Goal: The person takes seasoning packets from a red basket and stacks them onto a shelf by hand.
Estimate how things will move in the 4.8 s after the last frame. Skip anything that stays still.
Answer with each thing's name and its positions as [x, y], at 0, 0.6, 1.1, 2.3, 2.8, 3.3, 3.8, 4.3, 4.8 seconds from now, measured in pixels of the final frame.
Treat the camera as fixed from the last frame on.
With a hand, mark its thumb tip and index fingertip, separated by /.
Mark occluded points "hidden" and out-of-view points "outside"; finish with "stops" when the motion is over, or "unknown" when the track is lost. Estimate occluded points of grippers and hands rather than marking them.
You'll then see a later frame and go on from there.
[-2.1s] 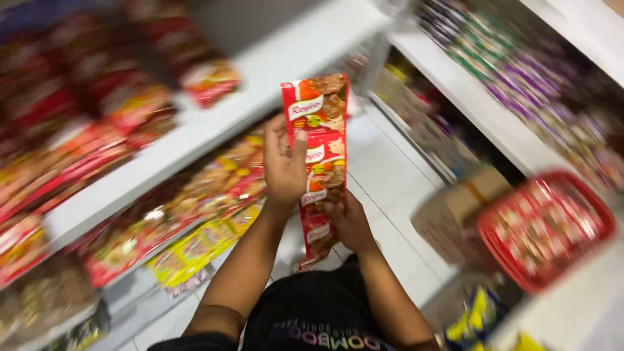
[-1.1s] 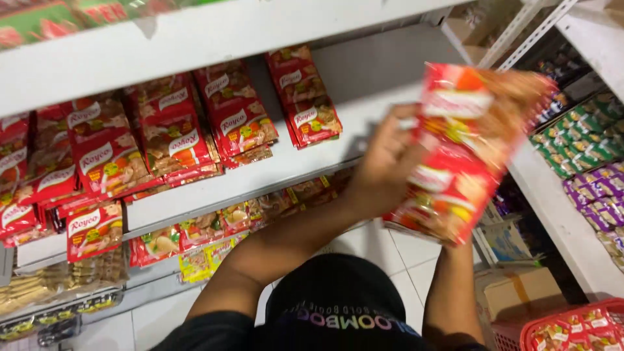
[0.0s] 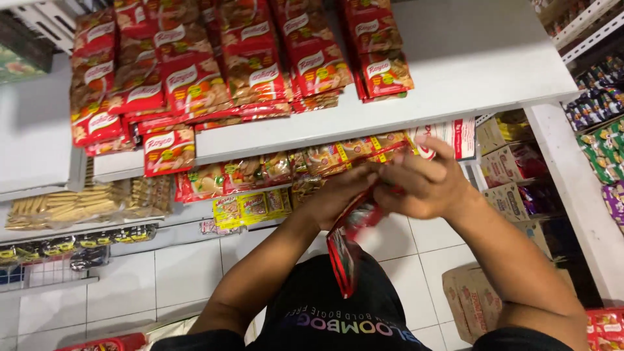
red Royco seasoning packet strip: [353, 226] [290, 45] [264, 44] [264, 44] [264, 44] [277, 40] [297, 55] [303, 55] [295, 52]
red Royco seasoning packet strip: [375, 47] [375, 47] [364, 57] [377, 49] [372, 44] [338, 41] [365, 51] stops
left hand: [367, 170]/[385, 168] outside [332, 33]/outside [366, 129]/[358, 104] [368, 128]/[351, 96] [269, 11]/outside [302, 0]/outside [313, 8]/outside [430, 189]/[444, 163]
right hand: [379, 179]/[385, 188] [319, 25]/outside [347, 36]/[362, 1] [381, 33]/[380, 22] outside outside [294, 41]/[295, 13] [306, 43]/[323, 2] [450, 186]/[440, 174]

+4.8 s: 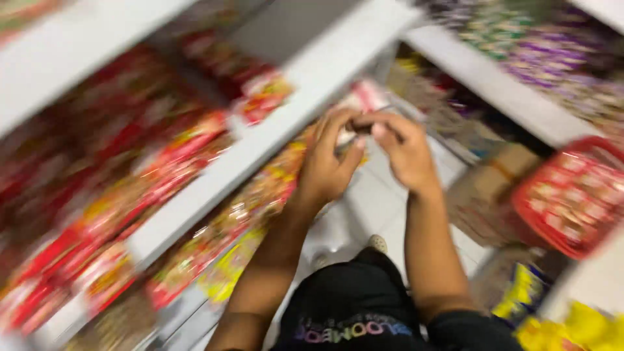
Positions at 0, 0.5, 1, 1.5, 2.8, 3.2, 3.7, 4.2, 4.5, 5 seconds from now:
red Royco seasoning packet strip: hidden hidden hidden [621, 246] outside outside [576, 165] [415, 168] [315, 138] [102, 179]
left hand: [360, 140]/[356, 111] [461, 212]/[460, 203] [555, 232]/[552, 228] [575, 256]/[605, 245] outside outside [557, 154]/[546, 141] [386, 141]/[362, 123] [297, 133]/[247, 106] [51, 162]/outside
right hand: [374, 126]/[361, 122] [504, 231]/[495, 223] [588, 299]/[579, 290] [597, 280]/[587, 274] [603, 259]/[593, 253] outside [573, 162]/[568, 145] [414, 178]/[400, 153] [329, 146]/[317, 110] [128, 173]/[108, 135]

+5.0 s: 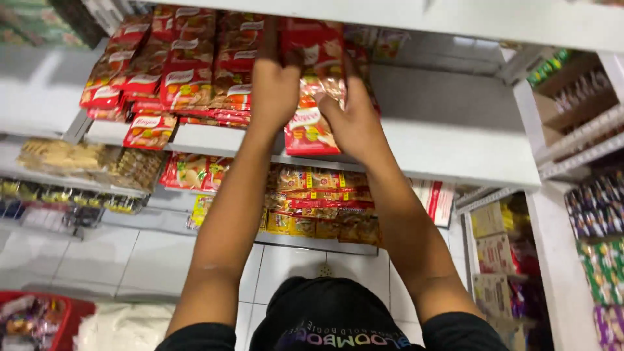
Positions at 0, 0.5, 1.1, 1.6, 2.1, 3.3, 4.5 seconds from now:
red Royco seasoning packet strip: [312, 88] [226, 39] [270, 59] hidden hidden hidden hidden
left hand: [293, 55]/[278, 12] outside [326, 145]/[332, 132] [406, 311]/[418, 312] outside outside outside
right hand: [321, 97]/[331, 67] [233, 48]/[245, 6] [339, 146]/[344, 131] [426, 350]/[430, 340] outside outside outside

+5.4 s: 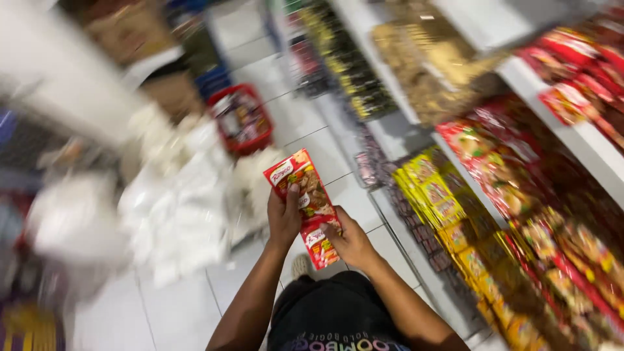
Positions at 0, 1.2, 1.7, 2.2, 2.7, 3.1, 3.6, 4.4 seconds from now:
red Royco seasoning packet strip: [307, 207] outside outside hidden hidden hidden hidden hidden
left hand: [295, 185]/[300, 178] outside outside [442, 270]/[448, 274] outside outside outside outside
right hand: [323, 226]/[321, 215] outside outside [451, 310]/[454, 307] outside outside outside outside

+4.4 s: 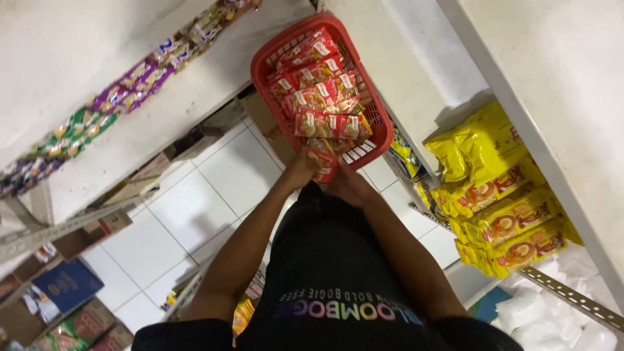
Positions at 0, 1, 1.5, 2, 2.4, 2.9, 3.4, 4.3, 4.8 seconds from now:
red Royco seasoning packet strip: [323, 161] outside outside outside outside outside hidden hidden hidden
left hand: [321, 162]/[317, 147] outside outside unknown
right hand: [340, 159]/[321, 161] [267, 314]/[245, 312] outside outside outside outside outside [387, 241]/[386, 229] [386, 181]/[383, 176]

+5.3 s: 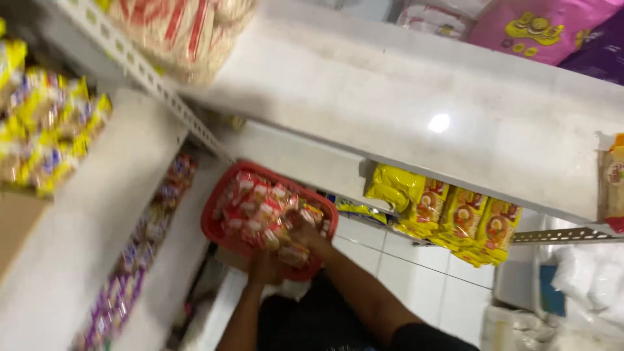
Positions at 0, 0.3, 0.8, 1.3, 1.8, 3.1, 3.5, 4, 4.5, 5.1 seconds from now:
red Royco seasoning packet strip: hidden hidden [312, 184] [304, 197] [296, 197] [340, 253] outside outside outside hidden
left hand: [284, 252]/[281, 249] [292, 248]/[287, 245] [291, 196]/[287, 185] [287, 201]/[276, 194] [272, 202]/[267, 194] [317, 269]/[326, 251] outside outside outside unknown
right hand: [285, 230]/[284, 219] [290, 237]/[288, 229] [309, 191]/[309, 189] [295, 212]/[307, 196] [290, 207]/[298, 192] [361, 231]/[348, 224] outside outside outside unknown

